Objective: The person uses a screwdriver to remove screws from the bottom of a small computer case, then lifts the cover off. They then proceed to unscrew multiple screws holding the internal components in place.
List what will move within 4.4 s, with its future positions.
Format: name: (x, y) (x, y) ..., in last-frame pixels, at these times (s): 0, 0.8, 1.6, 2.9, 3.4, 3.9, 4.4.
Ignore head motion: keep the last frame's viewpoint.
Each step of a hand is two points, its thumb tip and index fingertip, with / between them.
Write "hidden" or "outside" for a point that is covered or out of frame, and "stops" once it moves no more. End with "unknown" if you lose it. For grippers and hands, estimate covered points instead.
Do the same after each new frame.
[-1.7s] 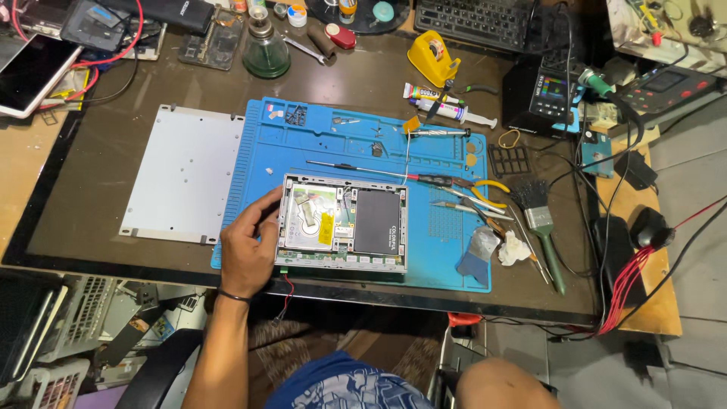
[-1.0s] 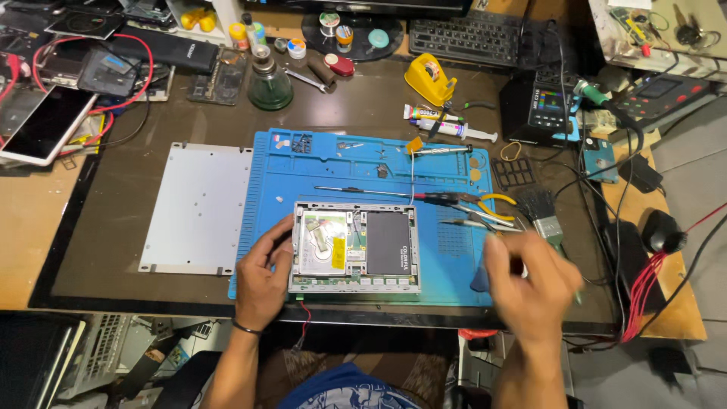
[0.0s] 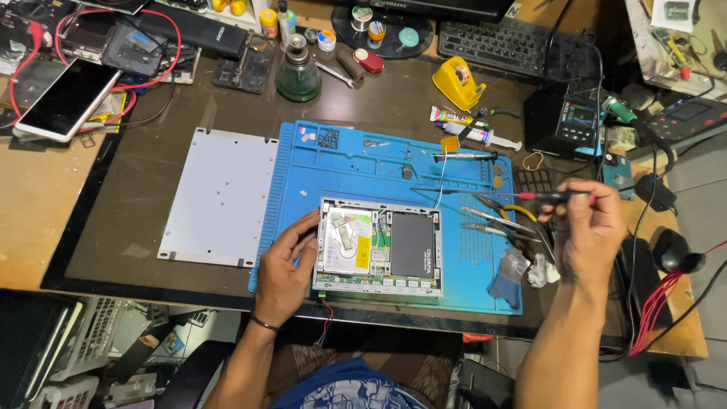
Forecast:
long screwdriver with black and red handle: (513, 195) (527, 195) (484, 210) (421, 185) (414, 186) (416, 172) (439, 190)
left hand: (316, 250)/(322, 222) (320, 231)/(320, 205) (333, 232)/(339, 215) (388, 219)/(394, 216) (396, 228)/(391, 218) (393, 227)/(375, 219) (395, 230)/(376, 227)
right hand: (579, 203)/(578, 196) (485, 195)/(477, 201) (440, 211)/(428, 221) (415, 133)/(461, 154) (413, 168)/(418, 145) (411, 155)/(449, 109) (408, 169)/(447, 119)

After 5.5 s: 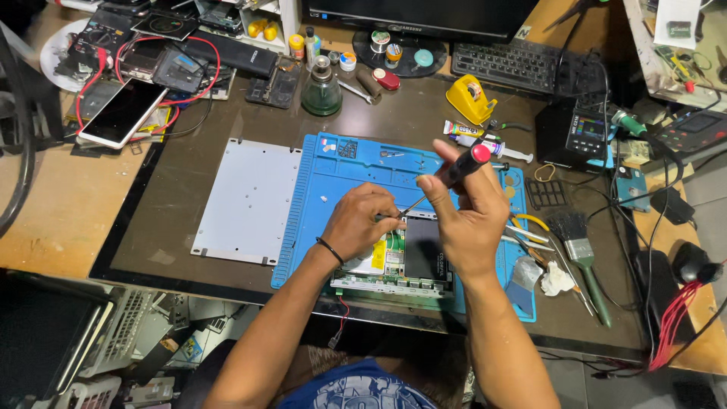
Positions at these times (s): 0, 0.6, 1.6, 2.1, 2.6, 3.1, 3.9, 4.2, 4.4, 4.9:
long screwdriver with black and red handle: (443, 181) (462, 193) (455, 197) (451, 196) (432, 195) (411, 185) (353, 160) (345, 165) (350, 160) (362, 165)
left hand: (402, 230)/(399, 224) (397, 238)/(397, 227) (331, 201)/(329, 201) (351, 183)/(352, 178) (355, 179)/(360, 175) (357, 215)/(366, 210) (342, 212)/(348, 211) (347, 213)/(356, 204) (350, 212)/(355, 208) (354, 215)/(353, 211)
right hand: (426, 181)/(444, 151) (442, 186)/(487, 151) (450, 193)/(533, 161) (450, 193)/(525, 162) (427, 194)/(495, 161) (403, 187)/(453, 147) (344, 155)/(357, 115) (355, 167)/(351, 119) (350, 167)/(359, 117) (359, 163)/(371, 122)

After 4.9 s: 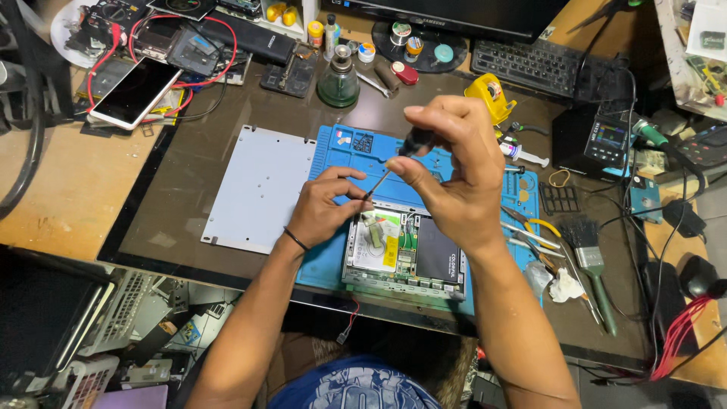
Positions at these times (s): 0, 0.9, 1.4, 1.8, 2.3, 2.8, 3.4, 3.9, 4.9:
long screwdriver with black and red handle: (396, 162) (411, 179) (406, 176) (404, 170) (419, 171) (449, 223) (449, 236) (450, 238) (381, 250)
left hand: (370, 210)/(370, 206) (351, 197)/(360, 191) (348, 204)/(359, 200) (348, 211)/(360, 202) (361, 222)/(364, 207) (352, 211)/(353, 208) (358, 180)/(358, 180) (349, 183)/(351, 180) (364, 171)/(368, 171)
right hand: (394, 161)/(410, 119) (414, 173)/(432, 152) (413, 171)/(416, 142) (409, 156)/(404, 139) (431, 144)/(434, 147) (475, 193)/(485, 191) (472, 214)/(480, 212) (477, 215)/(486, 212) (376, 259)/(408, 239)

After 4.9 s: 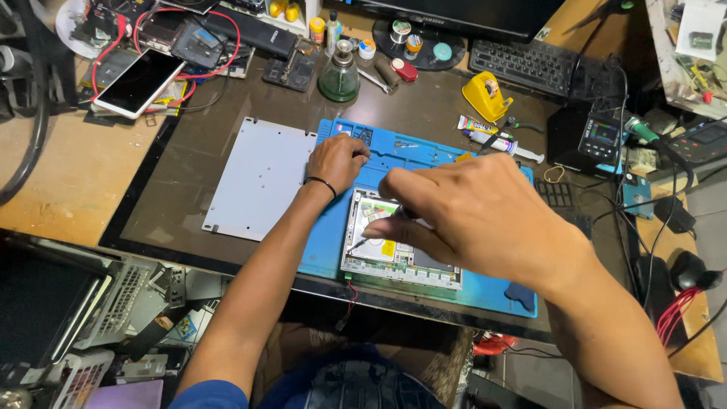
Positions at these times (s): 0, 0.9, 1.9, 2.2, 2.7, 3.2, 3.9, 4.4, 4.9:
long screwdriver with black and red handle: (384, 226) (384, 231) (396, 222) (405, 220) (413, 223) (415, 218) (438, 221) (508, 242) (510, 250)
left hand: (365, 162)/(369, 162) (343, 203)/(350, 192) (344, 239)/(353, 225) (346, 251)/(355, 232) (347, 261)/(355, 238) (350, 262)/(353, 245) (356, 257)/(353, 254) (356, 194)/(355, 194) (372, 164)/(372, 165)
right hand: (379, 235)/(410, 215) (410, 252)/(381, 218) (407, 219)/(397, 200) (411, 227)/(404, 204) (427, 225)/(419, 212) (425, 216)/(432, 197) (457, 205)/(467, 203) (545, 221)/(557, 226) (542, 231)/(552, 233)

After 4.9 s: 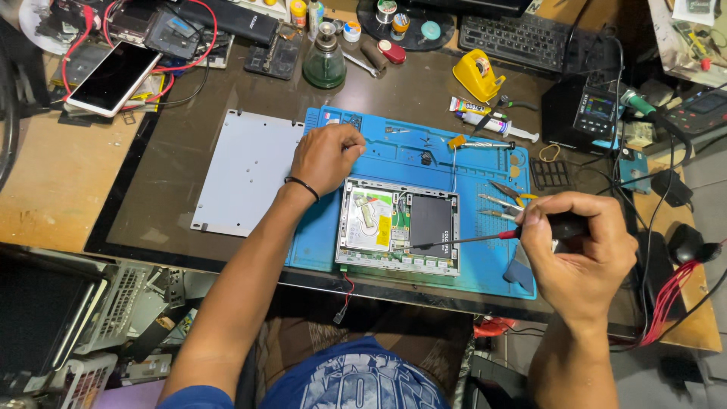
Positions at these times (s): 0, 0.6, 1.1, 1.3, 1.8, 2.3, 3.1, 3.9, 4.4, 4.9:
long screwdriver with black and red handle: (504, 235) (473, 232) (453, 217) (462, 218) (504, 246) (461, 224) (455, 247) (466, 226) (468, 230) (474, 224)
left hand: (360, 153)/(361, 155) (358, 153)/(361, 151) (360, 155)/(363, 154) (356, 180)/(358, 176) (345, 210)/(351, 194) (345, 210)/(350, 195) (345, 209)/(350, 192) (345, 211)/(352, 194) stops
right hand: (536, 214)/(547, 216) (456, 241)/(481, 220) (450, 222)/(469, 199) (453, 208)/(488, 202) (518, 231)/(546, 243) (463, 223)/(495, 219) (469, 268)/(469, 237) (480, 238)/(467, 219) (478, 240)/(473, 218) (486, 234)/(486, 209)

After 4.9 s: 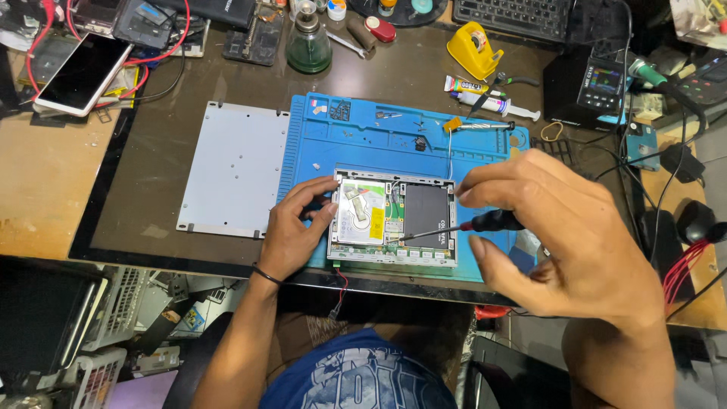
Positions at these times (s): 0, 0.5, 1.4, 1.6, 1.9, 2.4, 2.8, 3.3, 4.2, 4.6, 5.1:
long screwdriver with black and red handle: (461, 227) (461, 233) (485, 231) (497, 232) (545, 226) (519, 232) (491, 248) (467, 234) (484, 229) (492, 228) (491, 226)
left hand: (335, 212)/(338, 190) (336, 219)/(339, 197) (388, 266)/(381, 246) (390, 259)/(380, 255) (364, 223)/(357, 220) (342, 157)/(340, 157) (349, 144)/(345, 140) (350, 140)/(345, 141) (332, 188)/(336, 177) (337, 206)/(341, 195) (340, 218)/(344, 209)
right hand: (475, 237)/(474, 211) (482, 236)/(473, 211) (510, 212)/(528, 197) (528, 207)/(555, 202) (593, 196)/(630, 208) (556, 205)/(578, 210) (506, 250)/(540, 226) (454, 219)/(494, 229) (495, 251)/(498, 223) (509, 228)/(501, 217) (509, 237)/(504, 212)

